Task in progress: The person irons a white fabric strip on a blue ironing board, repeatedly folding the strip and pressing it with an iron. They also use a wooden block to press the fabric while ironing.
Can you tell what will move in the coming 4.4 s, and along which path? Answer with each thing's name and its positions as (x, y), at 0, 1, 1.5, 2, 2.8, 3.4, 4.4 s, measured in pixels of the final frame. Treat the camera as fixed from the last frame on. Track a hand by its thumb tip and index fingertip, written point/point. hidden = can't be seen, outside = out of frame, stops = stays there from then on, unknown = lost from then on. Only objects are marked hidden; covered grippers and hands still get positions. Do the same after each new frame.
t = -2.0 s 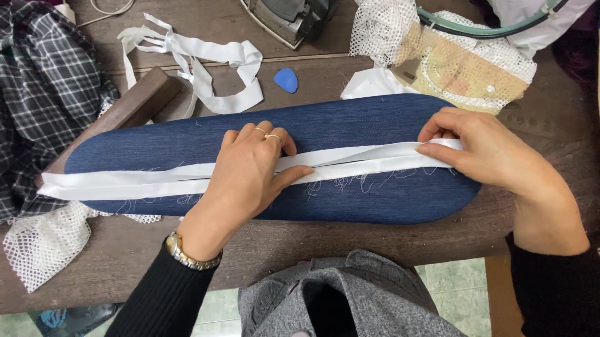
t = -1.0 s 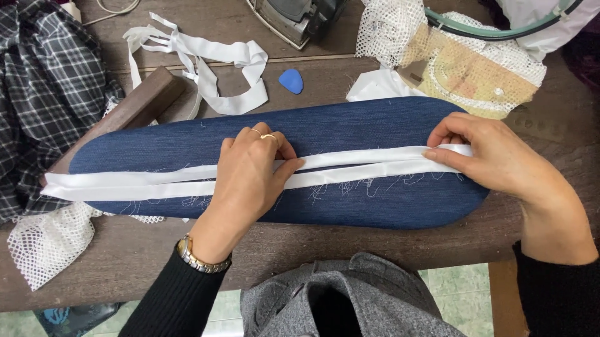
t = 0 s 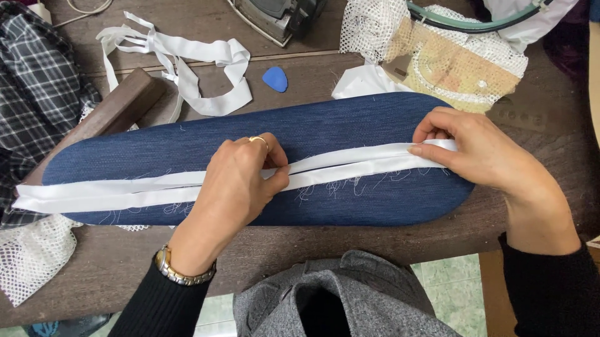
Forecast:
long white fabric strip: (298, 168) (299, 171) (312, 170) (258, 177) (229, 187) (237, 183) (230, 186)
metal steam iron with red knob: (277, 12) (277, 12) (277, 12) (277, 12) outside outside (416, 171)
left hand: (282, 174)/(278, 169) (276, 168)/(286, 170) (291, 176)/(307, 159) (310, 199)/(323, 165) (304, 175)/(312, 161) (314, 203)/(317, 163) (305, 209)/(309, 172)
right hand: (412, 150)/(419, 150) (412, 152)/(419, 149) (412, 151)/(420, 149) (414, 150)/(426, 149) outside outside (454, 193)/(453, 155)

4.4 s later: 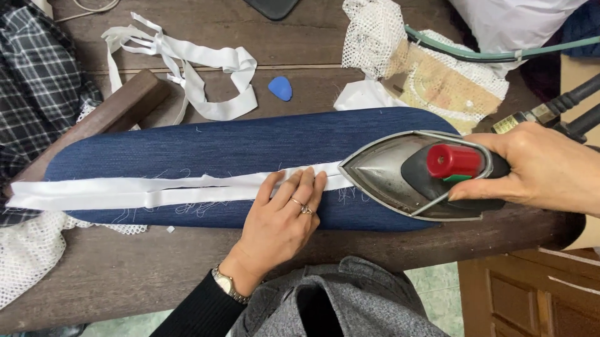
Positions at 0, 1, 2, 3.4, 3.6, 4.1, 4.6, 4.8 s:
long white fabric strip: (246, 185) (271, 172) (264, 178) (270, 176) (273, 176) (276, 176) (285, 174) (296, 172)
left hand: (317, 210)/(324, 174) (271, 169)/(258, 177) (266, 189)/(257, 183) (250, 180)/(263, 174) (253, 185)/(271, 173) (269, 178)/(271, 170) (277, 174)/(272, 176) (289, 169)/(278, 174)
right hand: (454, 197)/(452, 163) (452, 204)/(448, 170) stops

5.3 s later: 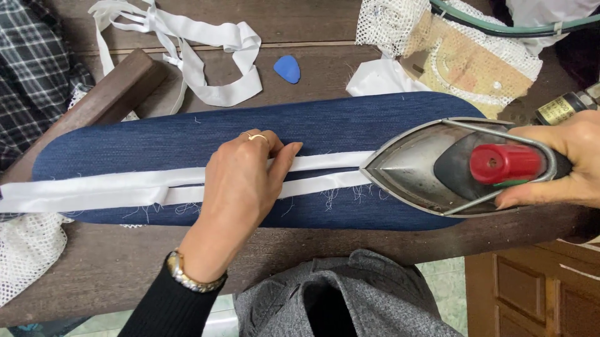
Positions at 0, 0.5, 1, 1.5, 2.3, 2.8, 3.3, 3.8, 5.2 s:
long white fabric strip: (300, 164) (316, 162) (316, 164) (313, 164) (270, 177) (262, 172) (256, 172) (257, 167) (281, 163)
metal steam iron with red knob: (459, 168) (460, 168) (460, 167) (438, 164) (440, 164) (441, 164) (441, 164) (441, 164) (432, 162)
left hand: (299, 148)/(277, 163) (315, 167)/(301, 171) (307, 163)/(294, 172) (307, 164)/(294, 171) (281, 189)/(266, 182) (290, 178)/(271, 179) (288, 171)/(257, 177) (273, 180)/(265, 179) (272, 162)/(259, 175)
right hand: (502, 207)/(486, 152) (503, 208)/(490, 159) (501, 207)/(488, 158) (477, 203)/(468, 157) (478, 202)/(469, 153) (476, 201)/(468, 154) (478, 201)/(469, 149) (478, 203)/(466, 151) (469, 204)/(457, 150)

